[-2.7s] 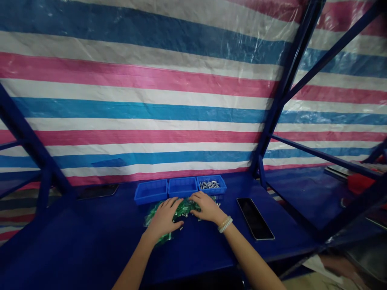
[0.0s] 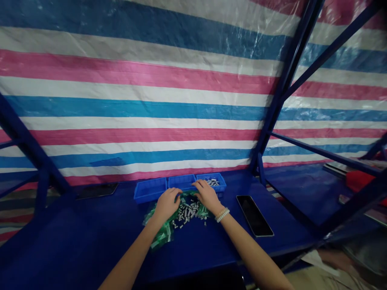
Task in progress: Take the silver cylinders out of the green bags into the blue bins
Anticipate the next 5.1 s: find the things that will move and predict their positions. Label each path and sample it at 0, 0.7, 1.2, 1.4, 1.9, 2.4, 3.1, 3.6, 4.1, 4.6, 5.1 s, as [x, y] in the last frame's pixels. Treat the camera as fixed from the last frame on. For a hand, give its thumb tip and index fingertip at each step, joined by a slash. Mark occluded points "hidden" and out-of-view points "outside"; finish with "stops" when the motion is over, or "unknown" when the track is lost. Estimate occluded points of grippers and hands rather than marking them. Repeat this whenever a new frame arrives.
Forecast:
small green plastic bag: [192, 196] [198, 201] [198, 202] [197, 203] hidden hidden [205, 207] [204, 206] [209, 197] [210, 199] [214, 194]
silver cylinder: hidden hidden hidden hidden [195, 202] [197, 198] [204, 182] hidden hidden hidden hidden
left hand: [178, 196]/[183, 194] [185, 204]/[187, 206] [183, 205]/[185, 206] [184, 205]/[185, 205] [193, 204]/[192, 205] [194, 203]/[190, 202] [191, 206]/[195, 198] [185, 201]/[193, 198] [179, 203]/[190, 198] [185, 200]/[187, 199] [181, 193]/[183, 196]
right hand: [197, 193]/[191, 185] [200, 193]/[201, 196] [202, 194]/[201, 198] [201, 196]/[200, 199] [195, 204]/[194, 202] [199, 201]/[200, 199] [206, 182]/[202, 177] [215, 216]/[202, 200] [215, 191]/[208, 189] [219, 200]/[212, 196] [195, 201]/[196, 205]

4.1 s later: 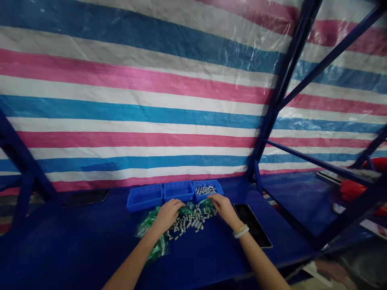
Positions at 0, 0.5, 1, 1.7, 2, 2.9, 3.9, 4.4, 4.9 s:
left hand: [174, 212]/[186, 207] [181, 208]/[183, 207] [178, 202]/[179, 205] [183, 204]/[185, 199] [189, 212]/[191, 210] [165, 196]/[166, 187] [166, 198]/[167, 188] [167, 195]/[168, 186] [184, 207]/[189, 201]
right hand: [213, 199]/[205, 198] [217, 209]/[209, 205] [192, 210]/[192, 214] [192, 205]/[190, 203] [190, 210]/[188, 208] [210, 188]/[206, 181] [205, 210]/[200, 210] [200, 214]/[201, 209] [194, 205]/[193, 204]

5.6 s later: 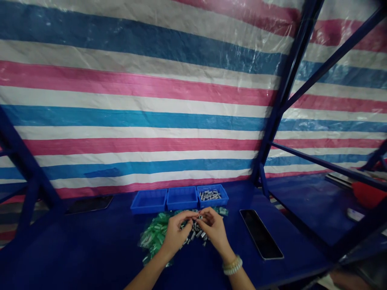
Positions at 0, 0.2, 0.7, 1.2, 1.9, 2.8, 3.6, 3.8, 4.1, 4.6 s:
silver cylinder: [199, 217] [205, 196] hidden hidden hidden hidden hidden hidden hidden hidden
silver cylinder: hidden hidden hidden [204, 235] [200, 248] hidden hidden hidden hidden hidden
silver cylinder: hidden hidden hidden hidden hidden hidden [199, 233] [201, 246] [199, 249] [209, 204]
left hand: [192, 220]/[198, 215] [188, 216]/[196, 214] [182, 214]/[189, 212] [191, 250]/[197, 248] [203, 264]/[202, 248] [195, 258]/[201, 255] [194, 256]/[191, 237] [202, 264]/[199, 246] [197, 265]/[195, 250] [198, 264]/[198, 253]
right hand: [197, 219]/[200, 216] [208, 198]/[205, 194] [211, 231]/[207, 233] [211, 237]/[203, 235] [203, 249]/[198, 250] [215, 196]/[210, 185] [205, 235]/[199, 234] [203, 249]/[198, 250] [200, 251]/[197, 252] [210, 205]/[207, 201]

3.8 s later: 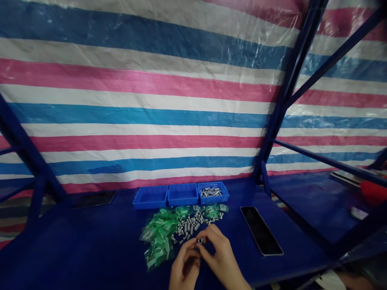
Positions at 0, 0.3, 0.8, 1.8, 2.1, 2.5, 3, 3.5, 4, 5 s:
silver cylinder: [200, 241] [198, 243] [209, 200] hidden hidden hidden hidden hidden hidden hidden
silver cylinder: hidden hidden hidden hidden [197, 227] [199, 230] [200, 239] [209, 190] hidden hidden
left hand: [201, 258]/[199, 241] [196, 259]/[194, 244] [197, 257]/[197, 247] [193, 253]/[193, 245] [194, 253]/[194, 246] [197, 252]/[189, 231] [196, 255]/[193, 238] [185, 228]/[188, 218] [192, 239]/[194, 228] [190, 211]/[191, 206]
right hand: [202, 243]/[197, 244] [199, 245]/[196, 246] [209, 201]/[207, 197] [203, 227]/[197, 225] [201, 227]/[199, 228] [204, 233]/[200, 229] [200, 242]/[202, 237] [211, 194]/[210, 191] [211, 195]/[207, 194] [192, 209]/[192, 206]

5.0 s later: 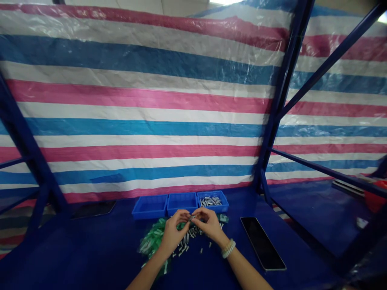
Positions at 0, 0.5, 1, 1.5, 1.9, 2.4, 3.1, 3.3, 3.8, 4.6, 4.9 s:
silver cylinder: hidden hidden hidden hidden hidden hidden [189, 220] [188, 219] [193, 217] [195, 212] [210, 196]
left hand: [189, 221]/[190, 215] [192, 226]/[189, 222] [186, 217]/[187, 218] [182, 216]/[186, 215] [186, 237]/[189, 231] [189, 246]/[189, 235] [187, 224]/[189, 218] [187, 222]/[188, 218] [190, 225]/[192, 220] [184, 230]/[191, 227] [184, 228]/[189, 223]
right hand: [191, 219]/[192, 216] [188, 224]/[190, 221] [196, 213]/[196, 210] [215, 200]/[214, 193] [220, 199]/[218, 195] [219, 201]/[215, 199] [206, 206]/[203, 204] [190, 222]/[188, 221] [191, 219]/[191, 216] [196, 214]/[198, 211] [210, 195]/[209, 193]

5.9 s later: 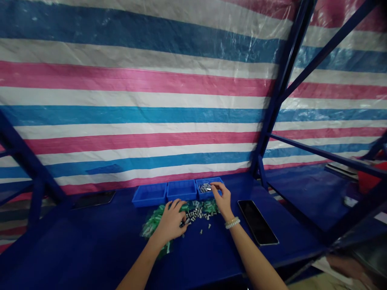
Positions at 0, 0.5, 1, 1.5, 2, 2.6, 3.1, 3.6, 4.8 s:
pile of green plastic bags: [157, 224] [157, 224] [157, 224] [157, 224] [157, 224] [160, 229] [161, 229] [160, 231] [157, 234]
small green plastic bag: [210, 207] [210, 207] [210, 207] [210, 207] [210, 207] [210, 207] [210, 207] [207, 209] [202, 216]
left hand: [186, 224]/[185, 224] [187, 208]/[188, 208] [191, 210]/[189, 209] [188, 209]/[188, 208] [177, 201]/[178, 199] [173, 226]/[177, 214] [169, 213]/[173, 208] [169, 213]/[173, 209] [181, 216]/[186, 205]
right hand: [213, 186]/[210, 185] [192, 208]/[190, 205] [192, 208]/[194, 205] [194, 206]/[195, 202] [218, 184]/[217, 180] [215, 188]/[211, 187] [209, 196]/[207, 195] [211, 216]/[204, 205] [203, 215]/[200, 206]

